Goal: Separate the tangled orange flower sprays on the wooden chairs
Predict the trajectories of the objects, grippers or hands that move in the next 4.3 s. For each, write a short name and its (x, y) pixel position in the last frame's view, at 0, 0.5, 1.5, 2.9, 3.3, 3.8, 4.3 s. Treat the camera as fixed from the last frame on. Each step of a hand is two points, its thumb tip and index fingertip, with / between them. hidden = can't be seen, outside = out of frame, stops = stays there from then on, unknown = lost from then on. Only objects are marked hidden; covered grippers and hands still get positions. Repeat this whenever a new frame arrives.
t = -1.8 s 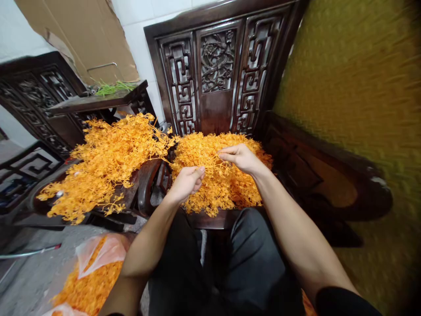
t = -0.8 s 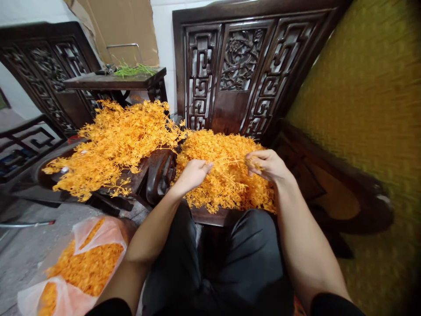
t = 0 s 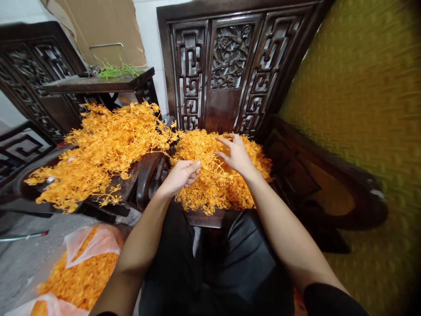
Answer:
orange flower spray: (212, 165) (213, 170) (213, 171) (207, 168) (208, 171) (211, 161) (213, 151)
left hand: (204, 161)/(196, 173) (212, 167)/(201, 179) (208, 166)/(199, 177) (204, 160)/(199, 172) (206, 164)/(196, 176) (196, 155)/(193, 166) (198, 150)/(196, 163)
right hand: (213, 148)/(217, 138) (207, 164)/(206, 165) (219, 150)/(219, 145) (204, 171)/(201, 166) (208, 171)/(208, 173) (227, 151)/(225, 148) (206, 156)/(206, 159)

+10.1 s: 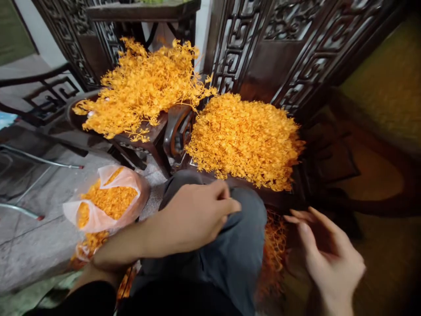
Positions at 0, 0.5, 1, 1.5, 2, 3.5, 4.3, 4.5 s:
orange flower spray: hidden hidden hidden hidden (176, 57) (207, 104) (267, 147) (279, 154)
left hand: (223, 208)/(234, 210) (258, 165)/(260, 166) (240, 153)/(241, 152) (215, 116)/(216, 117) (156, 100)/(141, 78) (151, 103)/(147, 90) (171, 86)/(169, 69) (192, 86)/(181, 70)
right hand: (295, 222)/(309, 205) (260, 175)/(260, 170) (253, 108)/(249, 110) (176, 92)/(173, 82) (182, 52)/(181, 45) (223, 122)/(220, 121) (296, 142)/(290, 142) (330, 132)/(317, 133)

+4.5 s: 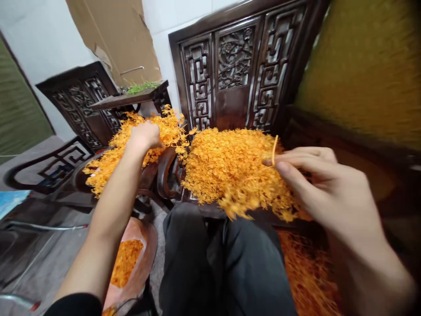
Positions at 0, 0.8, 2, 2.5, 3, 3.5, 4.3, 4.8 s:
orange flower spray: (253, 189) (242, 173) (247, 199) (252, 193) (251, 195) (236, 190) (220, 165) (212, 160)
left hand: (175, 140)/(164, 132) (241, 172)/(233, 177) (228, 177)/(231, 182) (228, 174)/(229, 175) (241, 193)/(245, 181) (229, 190)/(231, 192) (213, 169)/(214, 179) (210, 159)/(208, 173)
right hand: (280, 166)/(274, 167) (280, 193)/(285, 198) (239, 200)/(237, 201) (246, 187)/(257, 188) (237, 194)/(244, 192) (236, 191)/(237, 192) (218, 163)/(219, 151) (205, 148)/(215, 151)

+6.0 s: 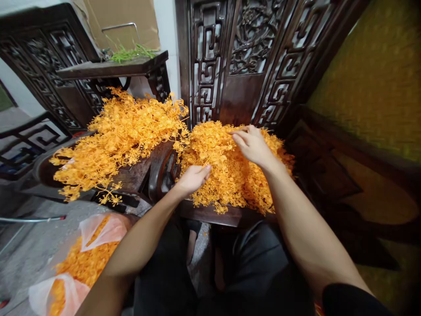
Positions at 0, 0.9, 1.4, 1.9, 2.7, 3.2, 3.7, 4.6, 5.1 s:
orange flower spray: (222, 154) (227, 155) (220, 164) (220, 153) (218, 158) (219, 158) (215, 149) (217, 157) (205, 141)
left hand: (212, 165)/(206, 180) (218, 166)/(207, 181) (219, 172)/(210, 185) (216, 165)/(205, 179) (209, 163)/(199, 178) (212, 165)/(199, 181) (207, 156)/(200, 172) (221, 162)/(211, 181) (205, 146)/(198, 163)
right hand: (236, 134)/(232, 134) (245, 132)/(244, 133) (210, 154)/(210, 155) (236, 135)/(227, 128) (234, 152)/(224, 146) (247, 135)/(247, 132) (231, 142)/(226, 133) (268, 113)/(257, 134) (228, 144)/(228, 138)

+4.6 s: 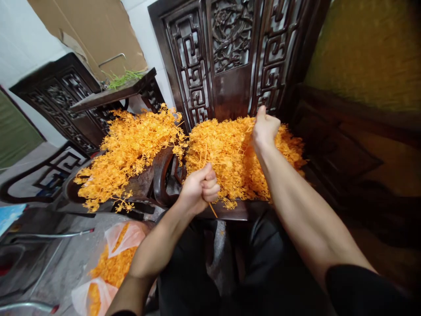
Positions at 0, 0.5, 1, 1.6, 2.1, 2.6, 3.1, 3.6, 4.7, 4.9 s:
orange flower spray: (207, 154) (196, 141) (196, 145) (195, 146) (187, 143) (185, 137) (183, 135) (193, 145) (254, 177) (220, 167)
left hand: (212, 158)/(205, 177) (194, 146)/(192, 163) (216, 157)/(200, 162) (214, 162)/(197, 165) (202, 154)/(189, 162) (194, 147)/(190, 153) (188, 147)/(184, 151) (204, 152)/(189, 160) (250, 172)/(230, 199) (220, 165)/(209, 191)
right hand: (253, 104)/(249, 126) (218, 140)/(219, 134) (208, 155)/(208, 148) (219, 137)/(221, 139) (220, 132)/(223, 140) (227, 128)/(228, 133) (202, 174)/(202, 181) (228, 143)/(218, 129) (325, 247)/(327, 247) (257, 205)/(266, 178)

